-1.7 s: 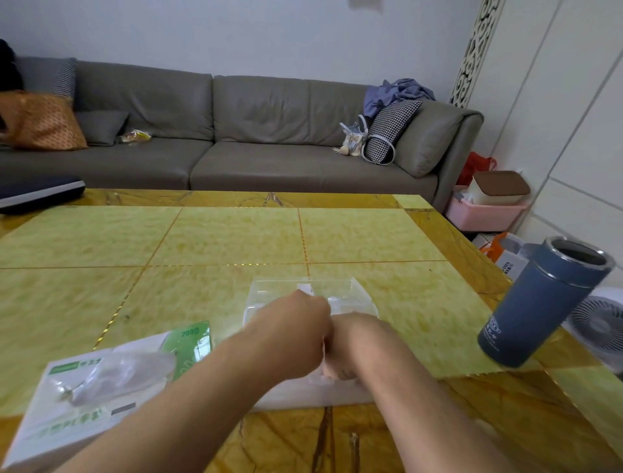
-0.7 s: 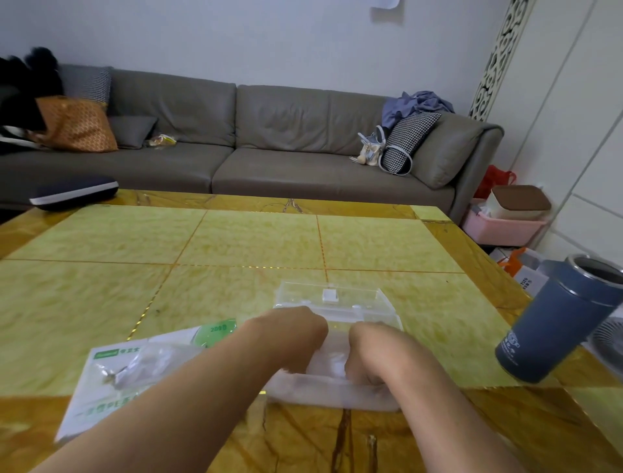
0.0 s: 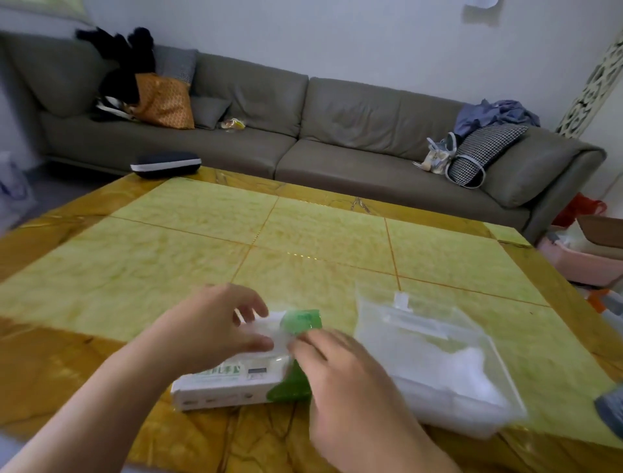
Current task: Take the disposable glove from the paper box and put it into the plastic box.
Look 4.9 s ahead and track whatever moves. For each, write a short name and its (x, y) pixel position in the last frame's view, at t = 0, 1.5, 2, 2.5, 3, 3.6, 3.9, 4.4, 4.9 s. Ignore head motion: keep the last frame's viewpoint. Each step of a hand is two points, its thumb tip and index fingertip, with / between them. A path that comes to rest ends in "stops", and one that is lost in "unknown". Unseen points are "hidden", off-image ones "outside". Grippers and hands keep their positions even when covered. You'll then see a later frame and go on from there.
clear disposable glove: (265, 336) (329, 303) (350, 361) (354, 366) (349, 358) (371, 336) (402, 334) (453, 363) (469, 374)
left hand: (277, 341)/(270, 321) (287, 267)/(300, 294) (335, 311)/(348, 316) (308, 279)/(312, 292) (293, 261)/(307, 280) (336, 309)/(336, 322) (309, 282)/(314, 290) (431, 359)/(426, 348) (418, 385)/(426, 357)
right hand: (314, 382)/(283, 330) (348, 306)/(389, 243) (384, 305)/(381, 318) (369, 317)/(374, 334) (374, 316)/(375, 330) (402, 305)/(401, 324) (459, 310)/(471, 329) (471, 345)/(467, 364) (513, 356)/(515, 355)

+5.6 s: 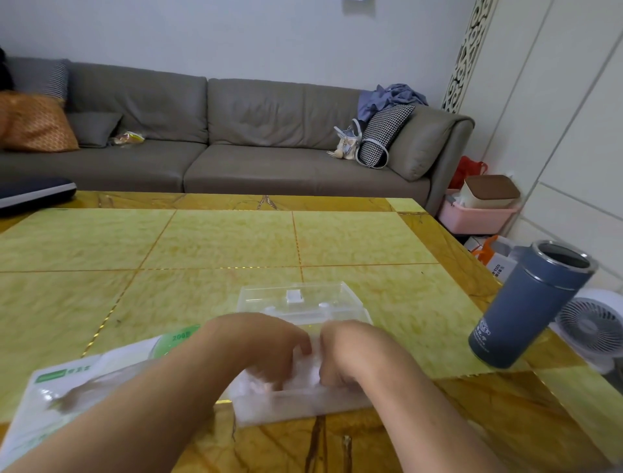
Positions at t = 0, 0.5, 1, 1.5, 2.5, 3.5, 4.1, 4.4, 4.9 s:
clear disposable glove: (307, 371) (311, 370) (307, 367) (236, 368) (236, 368) (236, 368) (236, 368) hidden hidden
clear disposable glove: hidden hidden hidden (132, 379) (107, 377) (71, 375) (94, 348) (149, 378) (209, 370)
left hand: (270, 384)/(309, 351) (284, 372)/(285, 348) (282, 357)/(289, 357) (113, 362)/(117, 374) (95, 334)/(112, 335) (84, 295)/(88, 345) (79, 292)/(106, 329) (125, 311)/(161, 338) (143, 311)/(155, 340)
right hand: (336, 373)/(337, 371) (331, 379)/(322, 324) (332, 362)/(333, 354) (257, 335)/(230, 308) (145, 428)/(118, 392) (150, 428)/(120, 388) (179, 350)/(155, 340) (204, 312)/(199, 324) (251, 297)/(245, 312)

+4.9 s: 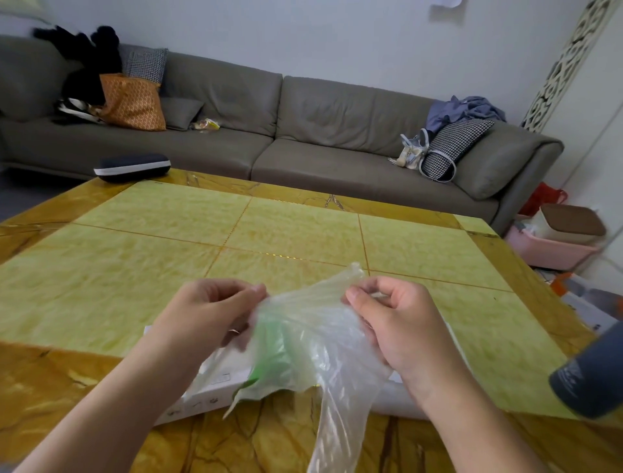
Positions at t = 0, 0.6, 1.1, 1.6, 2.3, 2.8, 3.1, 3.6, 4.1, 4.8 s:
clear disposable glove: (316, 351) (367, 311) (426, 350) (443, 363) (421, 362) (418, 370) (411, 365) (367, 356) stops
clear disposable glove: hidden hidden hidden hidden hidden hidden hidden hidden (239, 347) (225, 345)
left hand: (264, 286)/(270, 314) (260, 260)/(268, 261) (390, 350)/(382, 337) (393, 385)/(392, 357) (394, 370)/(388, 356) (377, 382)/(361, 382) (381, 378)/(362, 372) (258, 304)/(265, 308) (232, 333)/(207, 347) (235, 312)/(243, 315)
right hand: (355, 292)/(348, 305) (428, 275)/(419, 289) (425, 321)/(437, 346) (446, 337)/(456, 337) (413, 364)/(407, 358) (396, 394)/(414, 384) (395, 381)/(403, 375) (388, 321)/(361, 301) (267, 389)/(242, 359) (263, 393)/(243, 345)

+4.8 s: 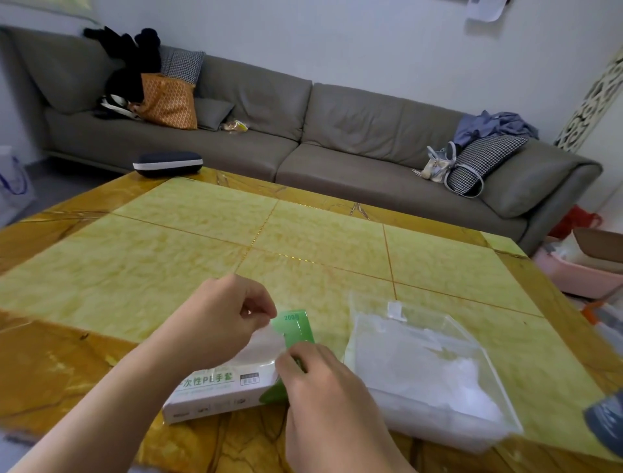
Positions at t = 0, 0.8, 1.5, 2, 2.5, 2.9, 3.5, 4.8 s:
clear disposable glove: (258, 346) (248, 340) (262, 290) (260, 261) (344, 352) (342, 352) (326, 336) (414, 303)
left hand: (269, 313)/(277, 318) (261, 326)/(256, 318) (235, 245)/(247, 268) (225, 242)/(246, 248) (326, 262)/(341, 303) (296, 277)/(308, 288) (263, 260)/(285, 264) (389, 365)/(376, 371)
right hand: (293, 397)/(275, 348) (291, 394)/(273, 347) (291, 397)/(274, 343) (327, 353)/(298, 332) (385, 301)/(386, 312) (400, 303)/(400, 320) (392, 312)/(394, 317) (478, 284)/(457, 295)

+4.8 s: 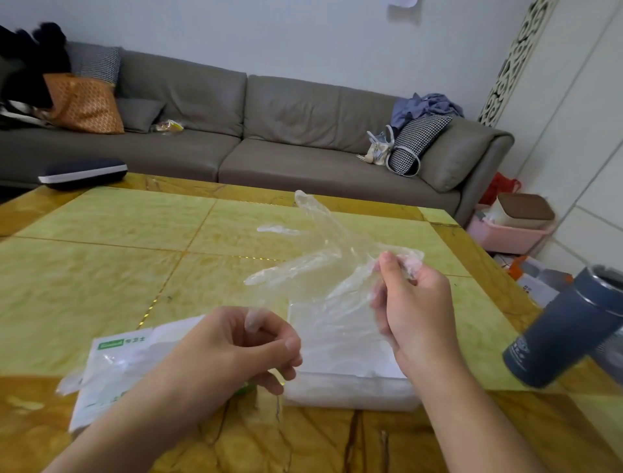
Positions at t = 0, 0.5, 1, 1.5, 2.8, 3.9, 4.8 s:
clear disposable glove: (331, 283) (341, 316) (385, 342) (392, 353) (360, 365) (390, 348) (390, 348)
clear disposable glove: hidden hidden (170, 356) (170, 356) (170, 356) (183, 353) (219, 288)
left hand: (302, 347)/(292, 355) (251, 272)/(250, 292) (371, 348)/(358, 329) (342, 359)/(358, 348) (337, 375)/(324, 350) (184, 349)/(175, 350) (197, 274)/(216, 279)
right hand: (389, 255)/(372, 268) (385, 283)/(374, 303) (391, 314)/(398, 327) (406, 312)/(422, 320) (370, 382)/(372, 330) (215, 396)/(191, 346) (265, 276)/(266, 265)

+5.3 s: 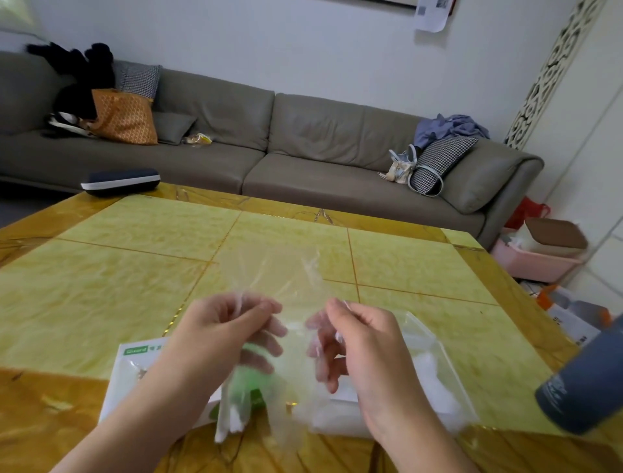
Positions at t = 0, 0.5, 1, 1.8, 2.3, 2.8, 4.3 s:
clear disposable glove: (277, 332) (267, 309) (271, 309) (350, 321) (403, 364) (403, 376) (370, 394)
left hand: (268, 307)/(278, 316) (221, 279)/(250, 290) (244, 284)/(252, 286) (389, 420)/(370, 405) (398, 387)/(392, 351) (384, 410)/(383, 362) (350, 397)/(351, 344)
right hand: (331, 302)/(313, 332) (336, 305)/(335, 321) (349, 299)/(371, 317) (398, 320)/(393, 338) (434, 352)/(428, 369) (453, 368)/(456, 365) (366, 423)/(367, 372)

